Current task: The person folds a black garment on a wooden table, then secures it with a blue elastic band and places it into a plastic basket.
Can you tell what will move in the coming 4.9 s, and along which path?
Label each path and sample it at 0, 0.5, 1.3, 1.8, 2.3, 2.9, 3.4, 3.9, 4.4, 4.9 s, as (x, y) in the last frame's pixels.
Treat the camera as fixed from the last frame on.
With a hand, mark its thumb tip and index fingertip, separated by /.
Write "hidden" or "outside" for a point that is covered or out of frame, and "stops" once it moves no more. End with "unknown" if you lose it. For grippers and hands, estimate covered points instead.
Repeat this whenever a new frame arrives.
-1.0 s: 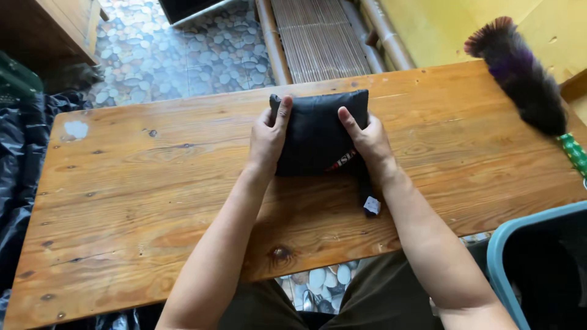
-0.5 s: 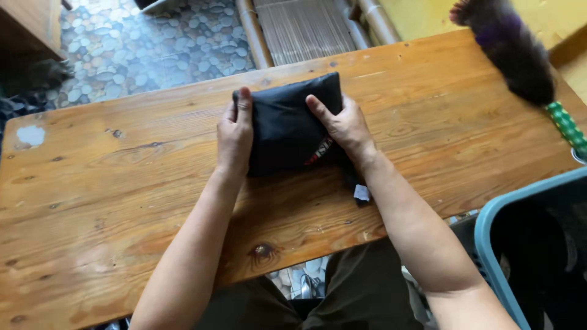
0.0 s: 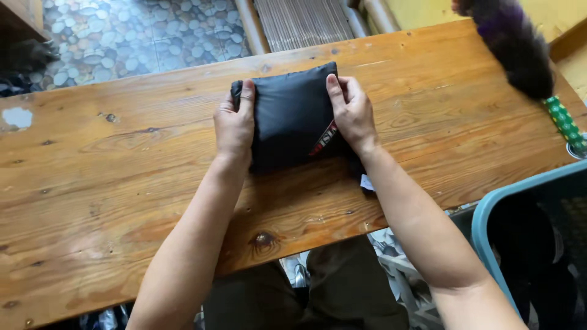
black folded garment pouch with red and white logo: (292, 119) (292, 126) (288, 124) (310, 107) (342, 139) (347, 139) (325, 125) (355, 139) (576, 194) outside
feather duster with green handle: (521, 59) (517, 52) (371, 130) (328, 167) (441, 114) (458, 77) (476, 58) (494, 65) stops
left hand: (248, 80)/(252, 94) (238, 80)/(248, 107) (218, 82)/(262, 86) (257, 114)/(265, 96) (290, 152)/(332, 141) (298, 162)/(316, 138) (303, 142)/(284, 122) (330, 147)/(317, 134) (519, 211)/(493, 183) (581, 300)/(571, 287)
right hand: (329, 75)/(328, 83) (534, 109)/(550, 107) (409, 194)/(403, 156) (403, 232)/(395, 191) (511, 216)/(487, 175) (480, 142)/(485, 118) (499, 116)/(504, 103) (513, 103)/(566, 76) outside outside

